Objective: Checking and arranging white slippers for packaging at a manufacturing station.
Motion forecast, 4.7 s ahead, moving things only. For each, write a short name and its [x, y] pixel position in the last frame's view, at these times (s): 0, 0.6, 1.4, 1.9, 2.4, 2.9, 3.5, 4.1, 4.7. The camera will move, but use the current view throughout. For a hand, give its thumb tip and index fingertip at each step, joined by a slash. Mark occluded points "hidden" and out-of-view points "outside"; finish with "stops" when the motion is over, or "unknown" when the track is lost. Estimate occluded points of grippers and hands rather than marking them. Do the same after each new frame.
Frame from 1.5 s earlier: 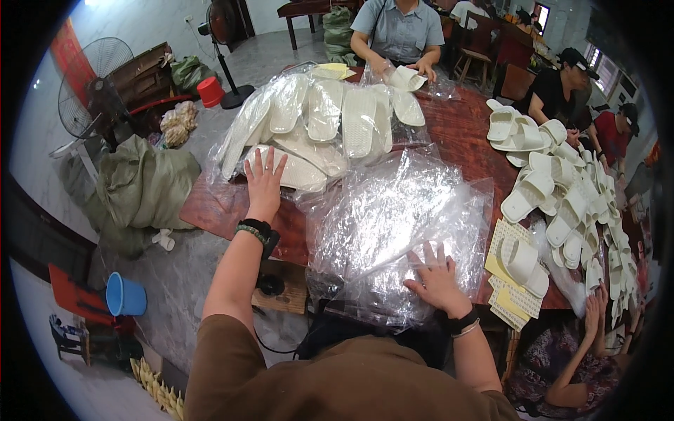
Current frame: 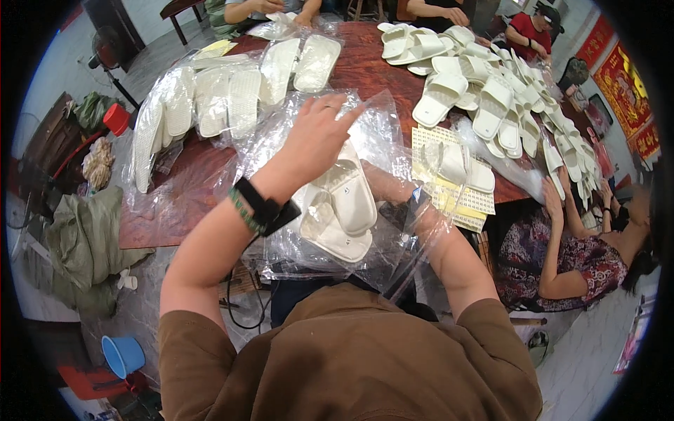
white slipper: [330, 228] [338, 227] [330, 220] [330, 220] [330, 220] [330, 220] [330, 220] [325, 205] [312, 181]
white slipper: [351, 189] [357, 185] [357, 185] [357, 185] [357, 185] [357, 185] [357, 185] [353, 166] [355, 151]
clear plastic bag: [363, 216] [369, 221] [355, 215] [355, 214] [348, 212] [355, 208] [352, 206] [341, 201] [333, 188]
left hand: [344, 135]/[361, 113] [319, 183]/[309, 161] [290, 167]/[297, 158] [288, 166]/[297, 158] [277, 166]/[289, 157] [281, 174]/[286, 157] [276, 171]/[279, 156] [256, 165]/[267, 156] [283, 160]/[289, 160]
right hand: [339, 190]/[331, 175] [435, 158]/[432, 142] [415, 255]/[415, 235] [399, 258]/[408, 250] [403, 247]/[421, 256] [391, 241]/[401, 253] [383, 228]/[377, 210] [330, 210]/[333, 197] [324, 183]/[336, 176]

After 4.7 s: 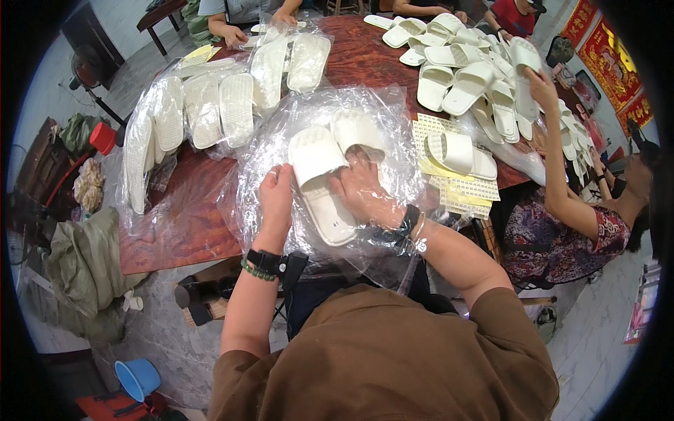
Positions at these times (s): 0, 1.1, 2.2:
white slipper: [361, 151] [367, 157] [361, 171]
left hand: [289, 165]/[294, 165] [257, 115]/[245, 110] [351, 239]/[361, 220]
right hand: [334, 185]/[344, 177] [332, 189]/[343, 181] [370, 182]/[368, 177]

